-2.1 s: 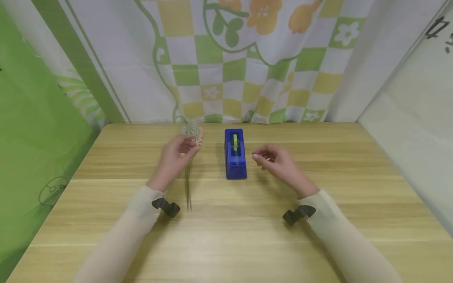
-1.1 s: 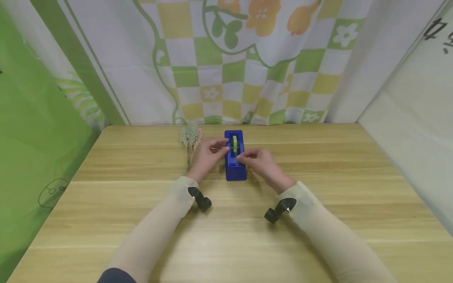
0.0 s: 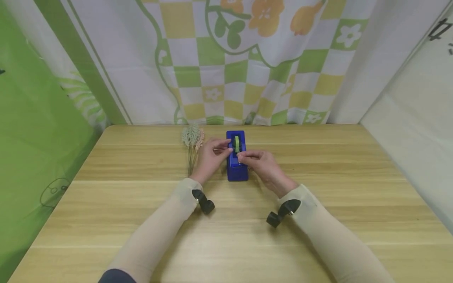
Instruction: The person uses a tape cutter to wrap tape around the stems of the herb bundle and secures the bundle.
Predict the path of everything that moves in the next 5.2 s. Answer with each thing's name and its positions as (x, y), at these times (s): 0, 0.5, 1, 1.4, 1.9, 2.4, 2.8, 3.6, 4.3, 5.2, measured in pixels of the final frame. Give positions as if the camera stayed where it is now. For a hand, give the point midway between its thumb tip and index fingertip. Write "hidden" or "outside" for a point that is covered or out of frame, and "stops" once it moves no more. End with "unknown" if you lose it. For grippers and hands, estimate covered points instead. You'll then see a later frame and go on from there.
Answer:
clear adhesive tape strip: (238, 155) (238, 155) (239, 156) (240, 157) (240, 158) (240, 161) (240, 163) (240, 168) (241, 171) (241, 175)
right hand: (241, 157) (241, 158) (242, 162) (243, 164) (244, 165) (244, 170) (245, 176) (244, 182) (246, 188) (246, 196)

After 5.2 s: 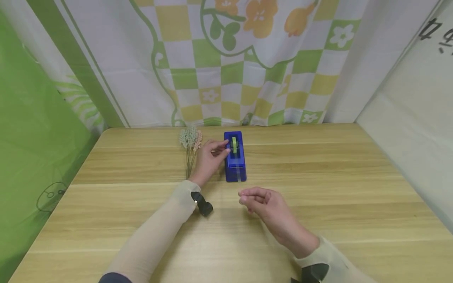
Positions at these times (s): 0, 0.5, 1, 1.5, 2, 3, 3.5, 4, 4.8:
green and pink herb bundle: (189, 156) (189, 156) (189, 156) (189, 156) (189, 156) (194, 155) (196, 145) (203, 148) (187, 169)
left hand: (232, 145) (232, 145) (233, 145) (225, 146) (194, 162) (195, 170) (197, 162) (198, 172) (174, 194)

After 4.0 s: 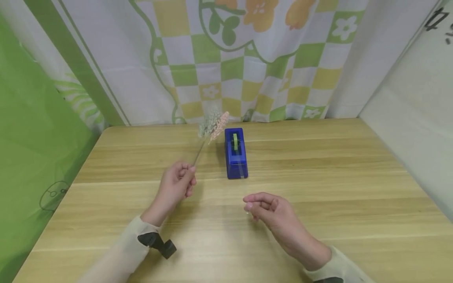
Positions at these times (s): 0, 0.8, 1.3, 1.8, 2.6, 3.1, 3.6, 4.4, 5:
green and pink herb bundle: (203, 145) (187, 167) (198, 187) (224, 195) (262, 187) (268, 187) (271, 186) stops
left hand: (199, 170) (175, 192) (170, 213) (195, 211) (231, 200) (238, 198) (240, 197) (241, 198) (241, 190)
right hand: (248, 202) (251, 197) (252, 192) (249, 190) (248, 197) (248, 201) stops

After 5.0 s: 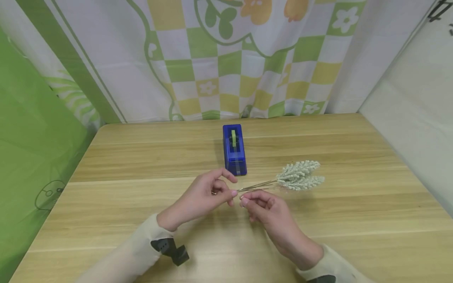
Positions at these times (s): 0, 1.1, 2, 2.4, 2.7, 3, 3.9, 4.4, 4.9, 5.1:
right hand: (245, 199) (243, 193) (247, 205) (242, 219) (247, 199) (249, 186) stops

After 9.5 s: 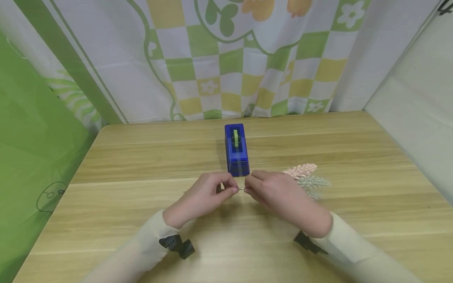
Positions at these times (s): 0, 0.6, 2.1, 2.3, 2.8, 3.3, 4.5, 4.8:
left hand: (240, 191) (239, 190) (239, 186) (240, 187) (240, 187) (240, 186) (240, 182) (239, 181)
right hand: (253, 190) (251, 189) (248, 186) (248, 187) (250, 186) (251, 185) (247, 181) (248, 181)

